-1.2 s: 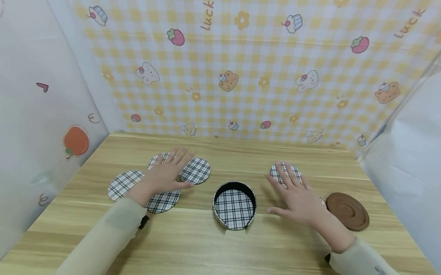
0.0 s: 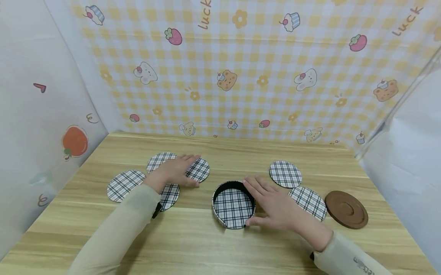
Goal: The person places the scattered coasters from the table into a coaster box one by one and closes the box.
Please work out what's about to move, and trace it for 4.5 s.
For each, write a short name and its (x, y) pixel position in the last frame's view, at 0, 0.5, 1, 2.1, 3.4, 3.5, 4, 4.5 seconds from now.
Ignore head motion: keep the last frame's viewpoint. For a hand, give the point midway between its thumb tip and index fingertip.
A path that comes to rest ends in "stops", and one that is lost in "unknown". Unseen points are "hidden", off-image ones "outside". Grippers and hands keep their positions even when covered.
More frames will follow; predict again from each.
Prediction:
round black-and-white plaid coaster: (194, 170) (194, 170) (195, 172) (199, 178) (224, 193) (226, 196) (235, 201) (237, 202)
left hand: (196, 170) (196, 171) (196, 172) (200, 180) (224, 197) (226, 199) (234, 205) (236, 207)

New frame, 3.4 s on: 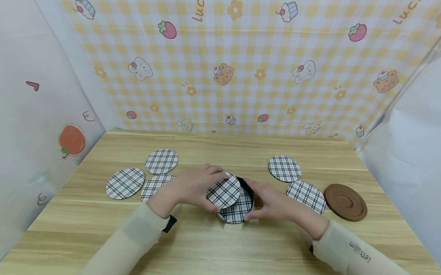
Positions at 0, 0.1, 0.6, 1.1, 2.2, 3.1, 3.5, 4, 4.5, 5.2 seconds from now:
round black-and-white plaid coaster: (223, 189) (225, 192) (234, 197) (236, 198) (233, 201) stops
left hand: (222, 194) (224, 196) (232, 201) (234, 203) (216, 193) (175, 183) (167, 183) (166, 187) (165, 191) (166, 194)

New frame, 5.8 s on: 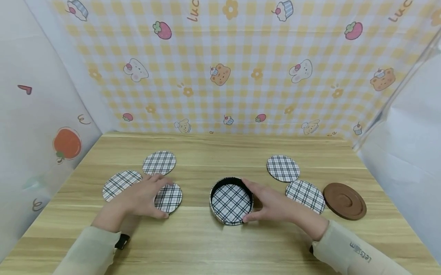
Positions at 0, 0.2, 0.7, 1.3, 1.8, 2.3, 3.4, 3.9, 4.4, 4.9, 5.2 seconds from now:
round black-and-white plaid coaster: (165, 198) (167, 198) (174, 197) (182, 195) (188, 192) (199, 190) (226, 196) (233, 199) (234, 200) stops
left hand: (167, 200) (170, 201) (176, 200) (183, 198) (190, 196) (200, 194) (228, 201) (235, 203) stops

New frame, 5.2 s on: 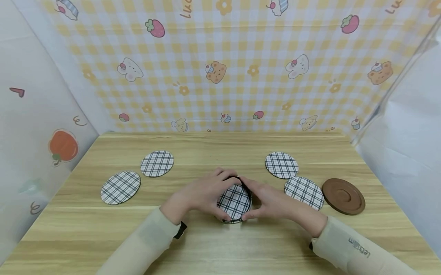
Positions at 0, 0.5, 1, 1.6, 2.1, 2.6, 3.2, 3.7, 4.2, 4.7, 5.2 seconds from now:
round black-and-white plaid coaster: (157, 163) (157, 163) (157, 163) (157, 163) (157, 163) (160, 162) (160, 164) (160, 167) (162, 170) (166, 173) (172, 177)
left hand: (235, 202) (217, 194) (188, 184) (164, 167) (162, 161) (164, 162) (162, 164) (162, 167) (164, 171) (168, 175) (175, 178)

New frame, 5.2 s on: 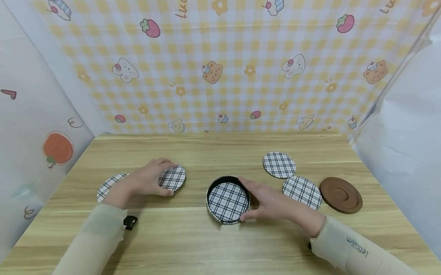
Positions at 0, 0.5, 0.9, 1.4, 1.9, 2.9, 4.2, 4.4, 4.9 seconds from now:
round black-and-white plaid coaster: (170, 178) (177, 181) (184, 183) (198, 184) (214, 189) (230, 198) stops
left hand: (172, 179) (178, 183) (187, 185) (201, 188) (215, 193) (231, 202) (231, 202) (225, 199) (195, 190)

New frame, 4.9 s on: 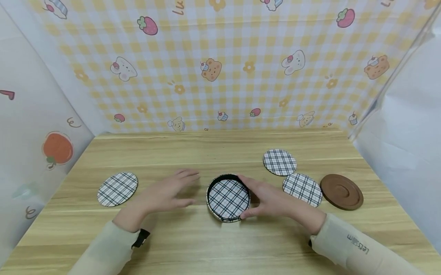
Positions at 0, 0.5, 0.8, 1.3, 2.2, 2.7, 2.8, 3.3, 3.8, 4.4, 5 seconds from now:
round black-and-white plaid coaster: (117, 189) (117, 189) (117, 189) (117, 189) (119, 188) (120, 188) (120, 189) (124, 190) (130, 188) (143, 189) (158, 189)
left hand: (195, 189) (155, 187) (137, 185) (121, 186) (116, 190) (117, 191) (117, 191) (122, 192) (128, 192) (141, 191) (155, 191)

